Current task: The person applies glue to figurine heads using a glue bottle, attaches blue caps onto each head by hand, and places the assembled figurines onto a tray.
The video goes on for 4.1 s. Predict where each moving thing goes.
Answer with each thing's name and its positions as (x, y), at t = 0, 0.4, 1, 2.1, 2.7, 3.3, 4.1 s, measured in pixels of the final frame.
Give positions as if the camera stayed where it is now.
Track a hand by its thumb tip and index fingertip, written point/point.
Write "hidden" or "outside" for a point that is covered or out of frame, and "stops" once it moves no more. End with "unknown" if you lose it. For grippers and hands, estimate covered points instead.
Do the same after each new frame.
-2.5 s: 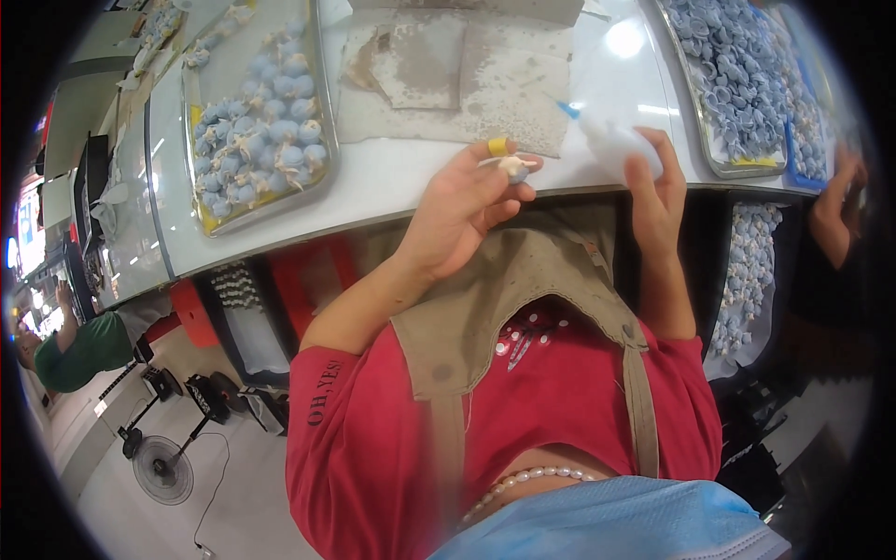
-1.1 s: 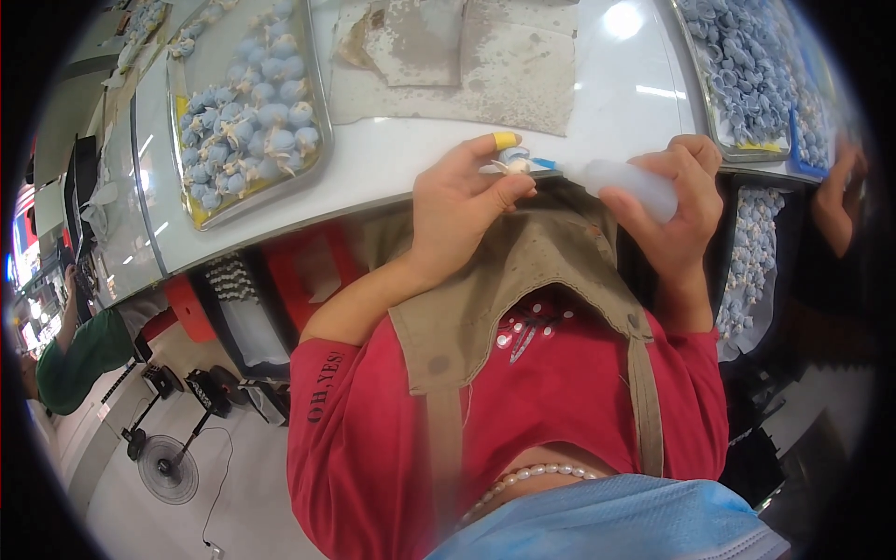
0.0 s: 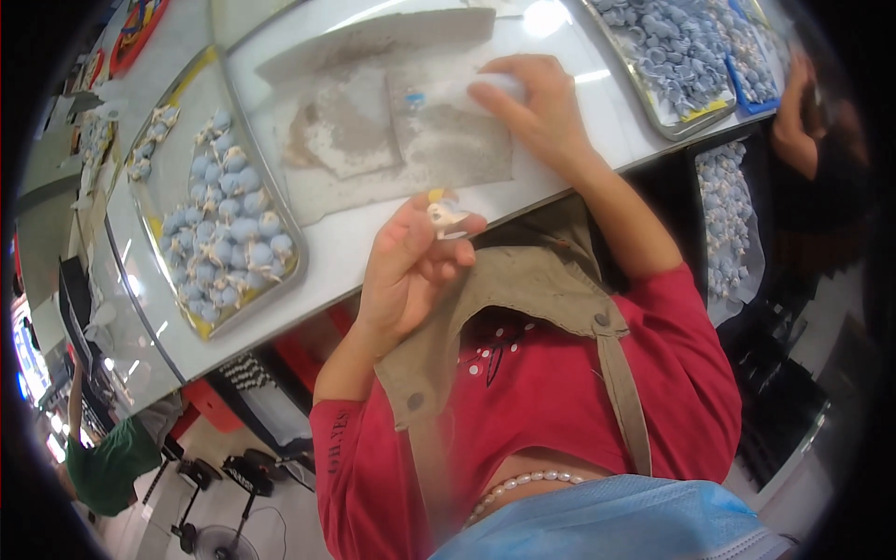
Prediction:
white glue bottle with blue nozzle: (483, 92) (482, 81) (482, 81) (482, 81) (482, 81) (482, 81) (515, 111)
small cream and blue figurine: (447, 217) (468, 211) (504, 207) (504, 232) (520, 243) hidden hidden
small cream and blue figurine: hidden hidden hidden hidden hidden (158, 116) (452, 203)
small light blue cap: hidden hidden (509, 203) (505, 227) (518, 239) hidden hidden
left hand: (418, 213)/(446, 195) (455, 213)/(464, 187) (508, 217)/(496, 174) (508, 248)/(507, 197) (520, 261)/(525, 223) (168, 120)/(158, 127) (453, 214)/(439, 175)
right hand: (489, 86)/(503, 68) (642, 51)/(634, 32) (516, 214)/(517, 187) (516, 262)/(486, 193) (523, 271)/(500, 222) (521, 127)/(514, 113) (515, 125)/(526, 103)

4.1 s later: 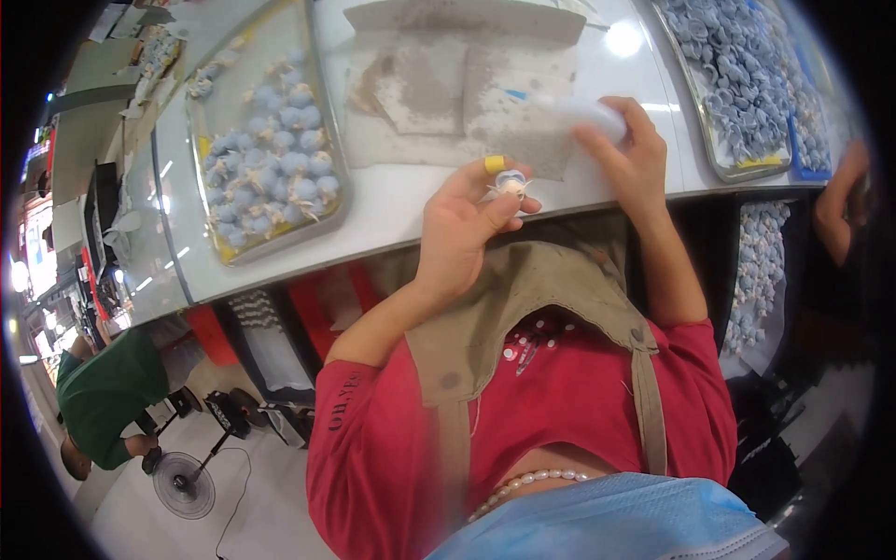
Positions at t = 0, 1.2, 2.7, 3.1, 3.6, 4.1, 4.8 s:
white glue bottle with blue nozzle: (585, 118) (612, 210) (540, 116) stops
small cream and blue figurine: (510, 185) (504, 201) (550, 196) (558, 199) (528, 203) (545, 225) (561, 248)
small light blue cap: hidden hidden (723, 91) (600, 212) (531, 200) (546, 221) (562, 245)
left hand: (509, 194)/(502, 156) (509, 211)/(503, 178) (554, 208)/(551, 171) (565, 219)/(560, 174) (528, 210)/(531, 176) (542, 233)/(551, 191) (562, 260)/(572, 228)
right hand: (583, 129)/(597, 112) (597, 213)/(627, 193) (717, 88)/(722, 78) (603, 225)/(617, 198) (555, 219)/(557, 202) (551, 232)/(560, 171) (567, 283)/(551, 222)

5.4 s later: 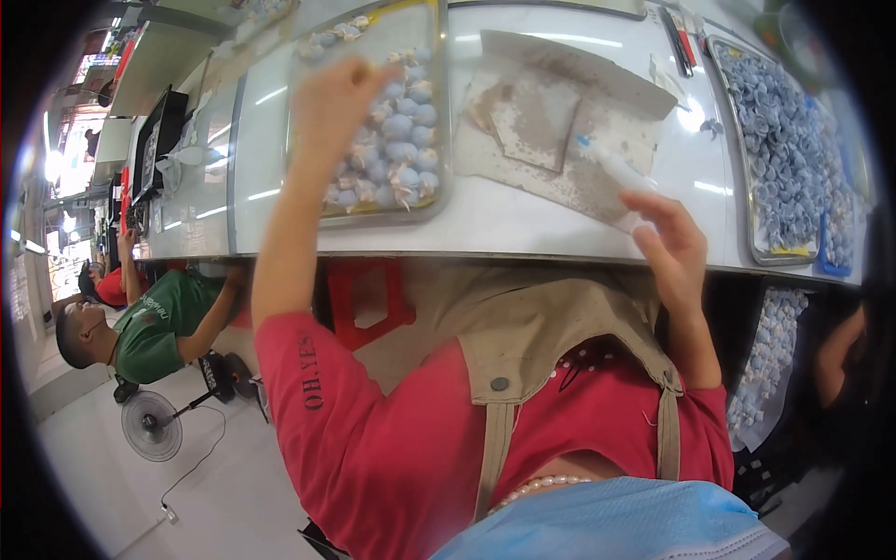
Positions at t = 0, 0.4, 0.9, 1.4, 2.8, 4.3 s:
white glue bottle with blue nozzle: (623, 171) (623, 171) (632, 175) (679, 283) (658, 196) (635, 168)
small cream and blue figurine: hidden (347, 27) (580, 227) (591, 249) (580, 237) (596, 244)
small light blue cap: (711, 127) (711, 127) (711, 127) (711, 127) (711, 127) (594, 242)
left hand: (391, 80)/(363, 82) (345, 34)/(330, 22) (576, 236)/(581, 204) (595, 263)/(592, 230) (570, 236)/(580, 222) (598, 255)/(599, 220)
right hand: (638, 233)/(635, 197) (681, 202)/(677, 189) (630, 196)/(647, 169) (669, 284)/(689, 270) (656, 197)/(666, 182) (611, 261)/(619, 246)

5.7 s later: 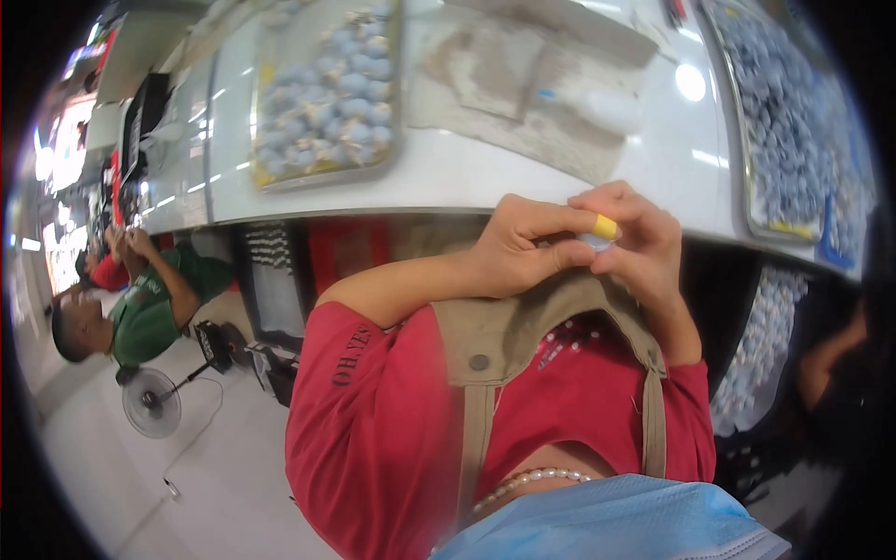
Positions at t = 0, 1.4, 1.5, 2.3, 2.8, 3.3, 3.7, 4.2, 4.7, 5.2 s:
white glue bottle with blue nozzle: (605, 109) (645, 171) (653, 207) (633, 222) (641, 216) (607, 101) stops
small cream and blue figurine: hidden (539, 181) (543, 187) (531, 193) (530, 188) (525, 168) (563, 184) (566, 190) (541, 190) (540, 193)
small light blue cap: hidden hidden hidden hidden hidden hidden hidden (592, 214) (545, 188) (541, 191)
left hand: (581, 250)/(599, 226) (539, 190)/(545, 161) (548, 197)/(549, 168) (535, 204)/(538, 173) (531, 194)/(532, 166) (525, 186)/(526, 148) (563, 192)/(566, 159) (566, 201)/(571, 167) (529, 187)/(551, 168) (541, 198)/(554, 174)
right hand: (590, 266)/(585, 210) (634, 170)/(647, 157) (655, 201)/(673, 186) (612, 218)/(646, 205) (617, 214)/(650, 200) (664, 114)/(670, 108) (763, 128)/(765, 122) (594, 227)/(595, 196) (557, 207)/(562, 187) (561, 211)/(565, 199)

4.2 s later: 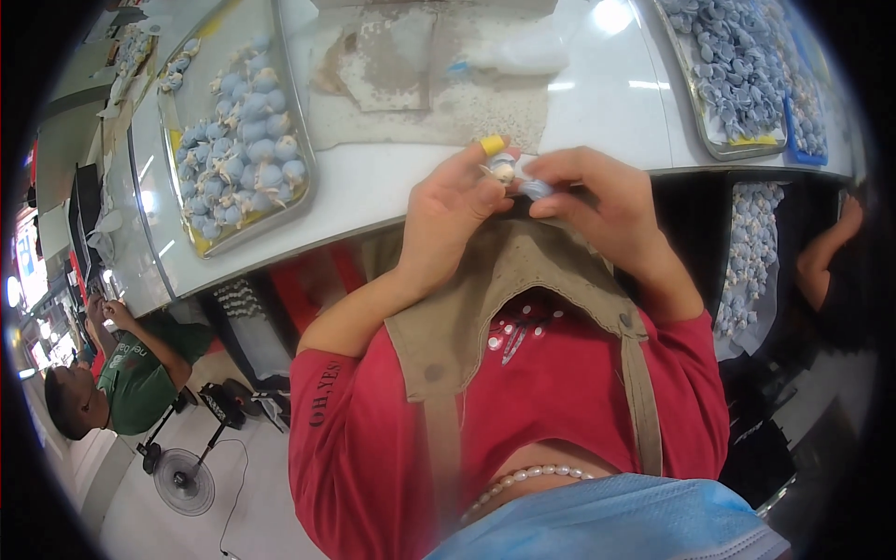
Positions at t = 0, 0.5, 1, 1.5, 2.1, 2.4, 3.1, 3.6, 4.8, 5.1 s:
white glue bottle with blue nozzle: (525, 55) (525, 55) (525, 55) (525, 55) (525, 55) (525, 55) (525, 55) (525, 55) (546, 78) (595, 167)
small cream and blue figurine: (500, 168) (470, 177) (470, 180) (492, 187) (495, 181) (499, 187) (527, 215) (451, 188) hidden hidden
small light blue cap: (535, 188) (474, 173) (472, 177) (494, 185) (497, 178) (499, 185) (527, 213) (450, 185) hidden hidden
left hand: (501, 183)/(500, 140) (456, 178)/(477, 148) (473, 187)/(483, 154) (490, 187)/(505, 164) (493, 190)/(503, 155) (496, 199)/(507, 158) (530, 227)/(540, 193) (444, 206)/(446, 161) (458, 180)/(461, 140) (477, 194)/(470, 151)
right hand: (541, 201)/(534, 167) (494, 191)/(494, 169) (499, 194)/(500, 182) (520, 194)/(525, 177) (522, 195)/(530, 175) (513, 188)/(528, 151) (533, 237)/(515, 183) (462, 223)/(439, 138) (536, 93)/(555, 65) (576, 181)/(599, 154)

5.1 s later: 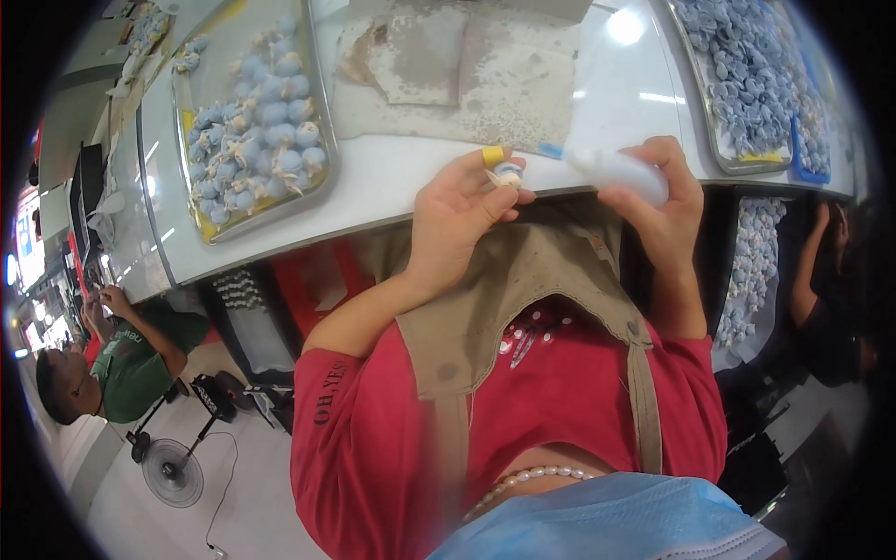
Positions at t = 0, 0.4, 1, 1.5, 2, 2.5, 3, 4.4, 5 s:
white glue bottle with blue nozzle: (623, 174) (621, 202) (612, 195) (623, 153) (551, 64) (551, 64) (551, 64) (551, 64) hidden
small cream and blue figurine: (507, 175) (502, 185) (491, 184) (489, 176) (501, 169) (534, 177) (528, 187) (566, 209) (322, 55)
small light blue cap: hidden hidden hidden hidden hidden (741, 89) (532, 184) (566, 205) (320, 52)
left hand: (509, 191)/(502, 149) (507, 201)/(497, 161) (496, 197)/(485, 160) (488, 187)/(481, 154) (501, 180)/(494, 147) (537, 190)/(532, 152) (536, 207)/(529, 157) (567, 226)/(570, 181) (348, 74)/(334, 51)
right hand: (605, 186)/(627, 161) (595, 207)/(630, 184) (586, 199)/(621, 181) (605, 156)/(628, 135) (696, 72)/(711, 73) (740, 91)/(747, 85) (554, 203)/(556, 180) (566, 231)/(555, 169) (522, 183)/(528, 73)

